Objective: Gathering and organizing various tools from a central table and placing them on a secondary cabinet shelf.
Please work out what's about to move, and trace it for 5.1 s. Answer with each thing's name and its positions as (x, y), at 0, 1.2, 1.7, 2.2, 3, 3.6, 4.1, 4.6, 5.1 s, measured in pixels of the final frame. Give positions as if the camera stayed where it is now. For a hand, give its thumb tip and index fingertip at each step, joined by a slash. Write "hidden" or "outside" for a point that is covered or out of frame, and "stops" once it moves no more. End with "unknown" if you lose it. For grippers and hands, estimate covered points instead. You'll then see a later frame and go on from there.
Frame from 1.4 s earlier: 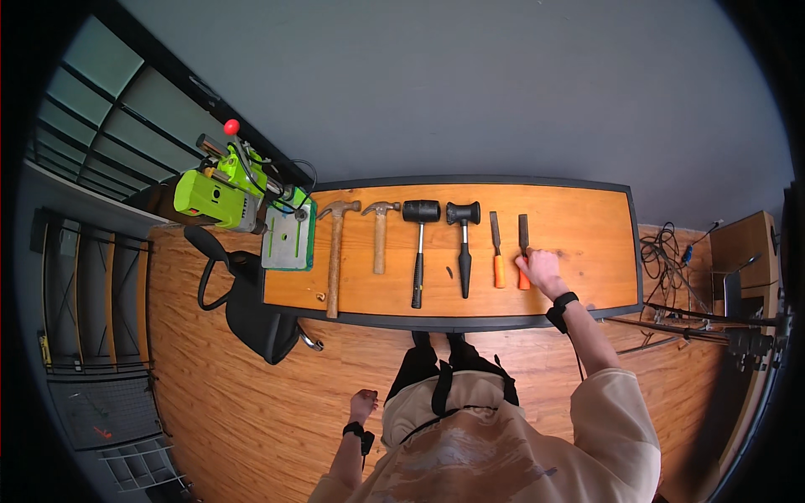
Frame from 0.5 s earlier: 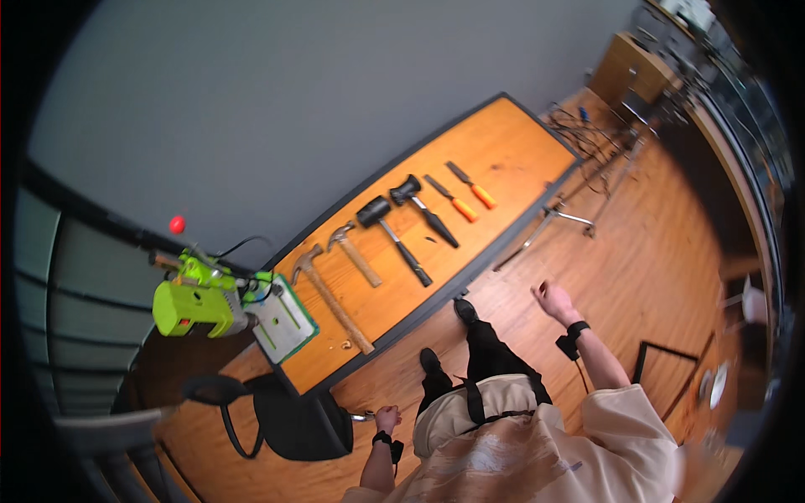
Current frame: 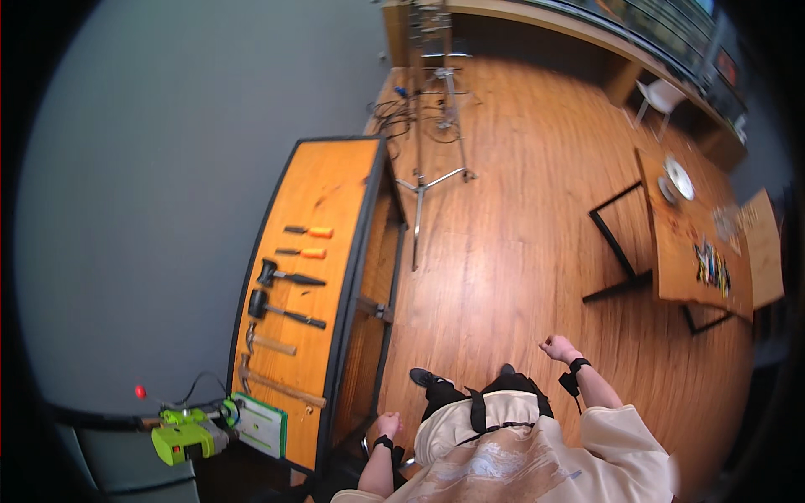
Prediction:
metal micrometer: hidden (698, 258) (698, 258) (695, 259) (703, 279) (682, 328) (668, 352) (683, 328) (676, 347)
long wooden-handled chisel: hidden (704, 265) (704, 265) (704, 265) (704, 265) (704, 265) (703, 267) (719, 274) (707, 266)
left hand: (398, 412)/(399, 416) (636, 311)/(630, 313) (683, 270)/(678, 273) (678, 257)/(677, 263) (683, 284)/(683, 288) (660, 335)/(659, 337) (645, 359)/(644, 362) (662, 337)/(661, 339) (657, 355)/(654, 358)
right hand: (540, 346)/(546, 347) (673, 391)/(670, 397) (704, 363)/(702, 368) (719, 330)/(718, 333) (714, 300)/(713, 303) (693, 275)/(694, 281) (691, 281)/(691, 288) (711, 298)/(711, 301) (704, 292)/(702, 284)

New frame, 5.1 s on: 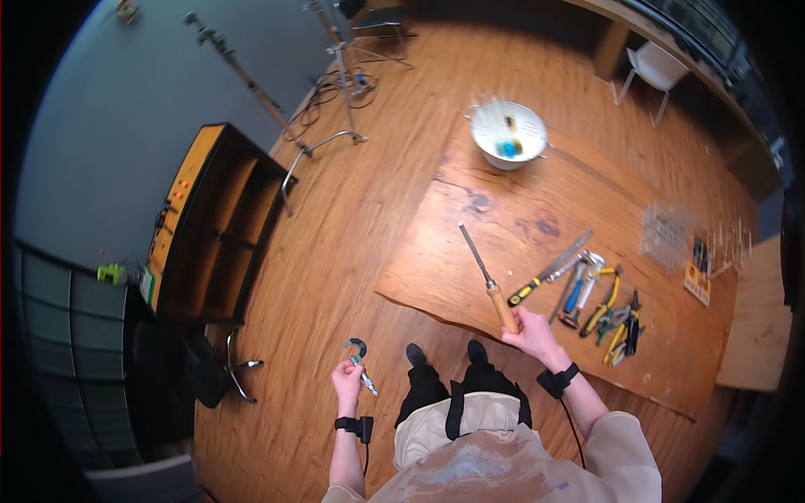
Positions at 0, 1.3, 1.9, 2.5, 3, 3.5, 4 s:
metal micrometer: (360, 367) (218, 321) (179, 254) (169, 231) (166, 221) (163, 204) (166, 187)
long wooden-handled chisel: (489, 284) (234, 214) (195, 182) (196, 176) (198, 176) (194, 174) (188, 171)
left hand: (360, 364)/(358, 364) (228, 325)/(226, 328) (190, 259)/(188, 261) (178, 237)/(176, 240) (174, 226)/(173, 229) (172, 208)/(171, 211) (178, 195)/(176, 197)
right hand: (503, 332)/(514, 317) (250, 235)/(259, 227) (204, 194)/(207, 183) (203, 183)/(205, 173) (204, 182)/(207, 173) (199, 176)/(203, 170) (170, 191)/(172, 188)

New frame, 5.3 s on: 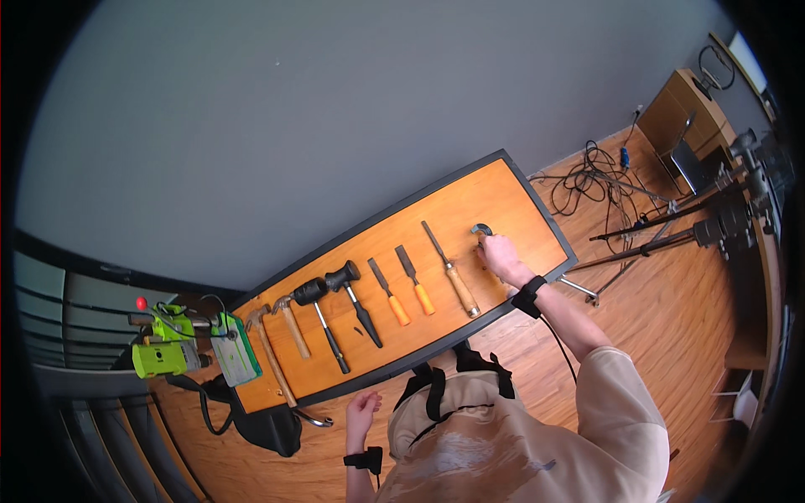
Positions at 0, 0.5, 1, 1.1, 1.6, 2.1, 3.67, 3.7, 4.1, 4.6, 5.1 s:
left hand: (374, 396)/(376, 393) (400, 446)/(402, 449) (404, 453)/(411, 452) (402, 452)/(408, 449) (375, 438)/(378, 435) (341, 409)/(343, 411) outside outside outside outside outside
right hand: (479, 248)/(486, 248) (479, 248)/(484, 249) (477, 244)/(482, 244) (477, 244)/(482, 242) (524, 292)/(534, 297) (495, 446)/(501, 449) outside outside outside outside outside

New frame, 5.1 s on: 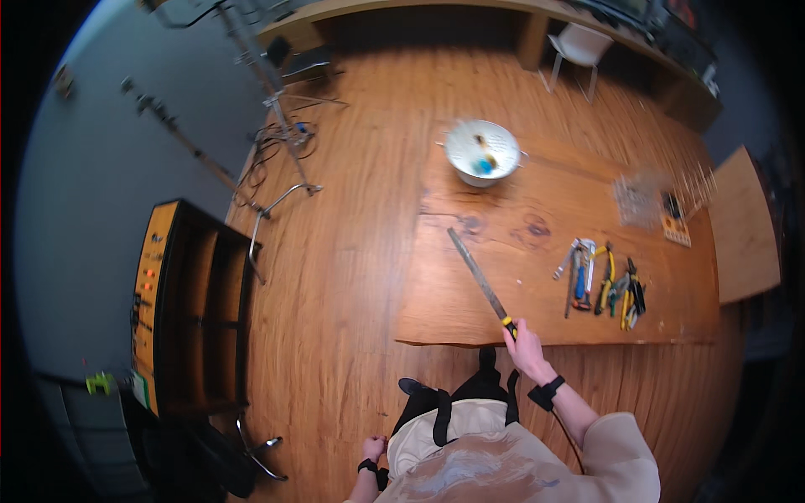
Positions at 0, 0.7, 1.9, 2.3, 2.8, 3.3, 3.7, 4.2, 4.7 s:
flat file with yellow-black handle: (484, 285) (272, 310) (158, 219) stops
left hand: (383, 435)/(385, 438) (348, 427)/(352, 429) (190, 339)/(189, 340) (207, 337)/(209, 341) (216, 353)/(218, 355) (195, 333)/(196, 337) (182, 321)/(174, 319) stops
right hand: (505, 331)/(515, 324) (317, 323)/(325, 311) (178, 222)/(181, 215) (178, 218)/(179, 212) (180, 221)/(182, 215) (177, 218)/(180, 213) (179, 213)/(182, 205) (203, 228)/(206, 220) (219, 246)/(224, 237)

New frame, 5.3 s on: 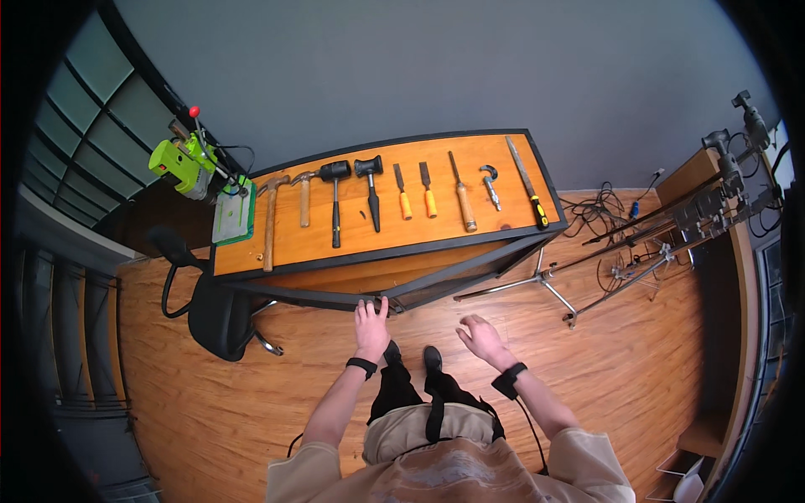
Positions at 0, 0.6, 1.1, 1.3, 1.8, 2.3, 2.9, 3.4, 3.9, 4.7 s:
black mesh cabinet door: (302, 298) (298, 314) (283, 342) (277, 357) (252, 359) (246, 358) (241, 351) (249, 351) stops
black mesh cabinet door: (468, 273) (474, 280) (471, 283) (469, 285) (463, 294) (466, 291) stops
left hand: (382, 325)/(382, 298) (375, 358)/(369, 333) (344, 419)/(342, 402) (314, 439)/(307, 423) (245, 441)/(232, 426) (223, 428)/(209, 415) (221, 423)/(209, 407) (213, 405)/(208, 395) (281, 432)/(279, 423) outside
right hand: (459, 330)/(465, 321) (433, 317)/(428, 289) (429, 320)/(428, 292) (423, 322)/(427, 289) (404, 326)/(412, 310) (399, 330)/(413, 320) (356, 411)/(367, 406) outside outside outside

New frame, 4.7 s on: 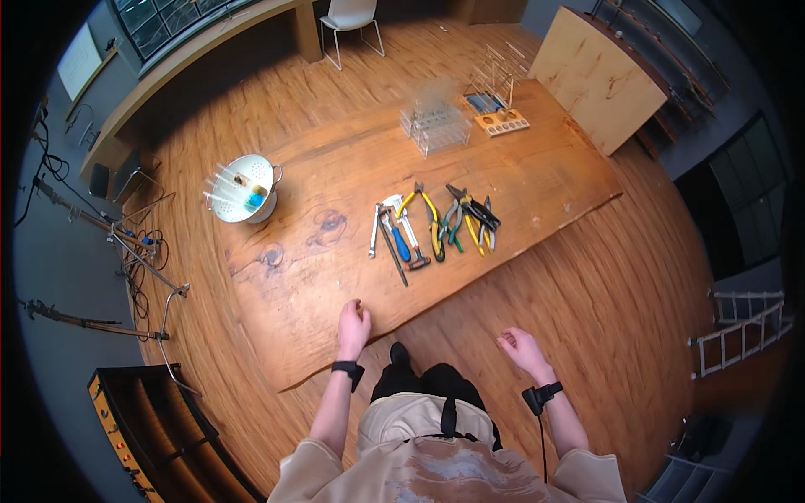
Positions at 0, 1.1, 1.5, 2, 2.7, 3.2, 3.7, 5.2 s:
small silver wrench: (375, 231) (355, 240) (362, 352) (407, 443) (395, 443) (382, 451) (367, 493) outside
large black hex key: (392, 250) (392, 250) (392, 250) (392, 256) (383, 251) (341, 318) (276, 433) outside
left hand: (364, 310)/(357, 302) (359, 261)/(354, 268) (372, 361)/(375, 374) (413, 440)/(421, 446) (403, 440)/(412, 445) (392, 441)/(400, 446) (378, 476)/(389, 477) outside
right hand: (501, 340)/(506, 335) (465, 227)/(463, 225) (396, 259)/(402, 257) (386, 248)/(391, 247) (382, 251)/(390, 252) (340, 319)/(352, 311) (283, 431)/(286, 422) outside

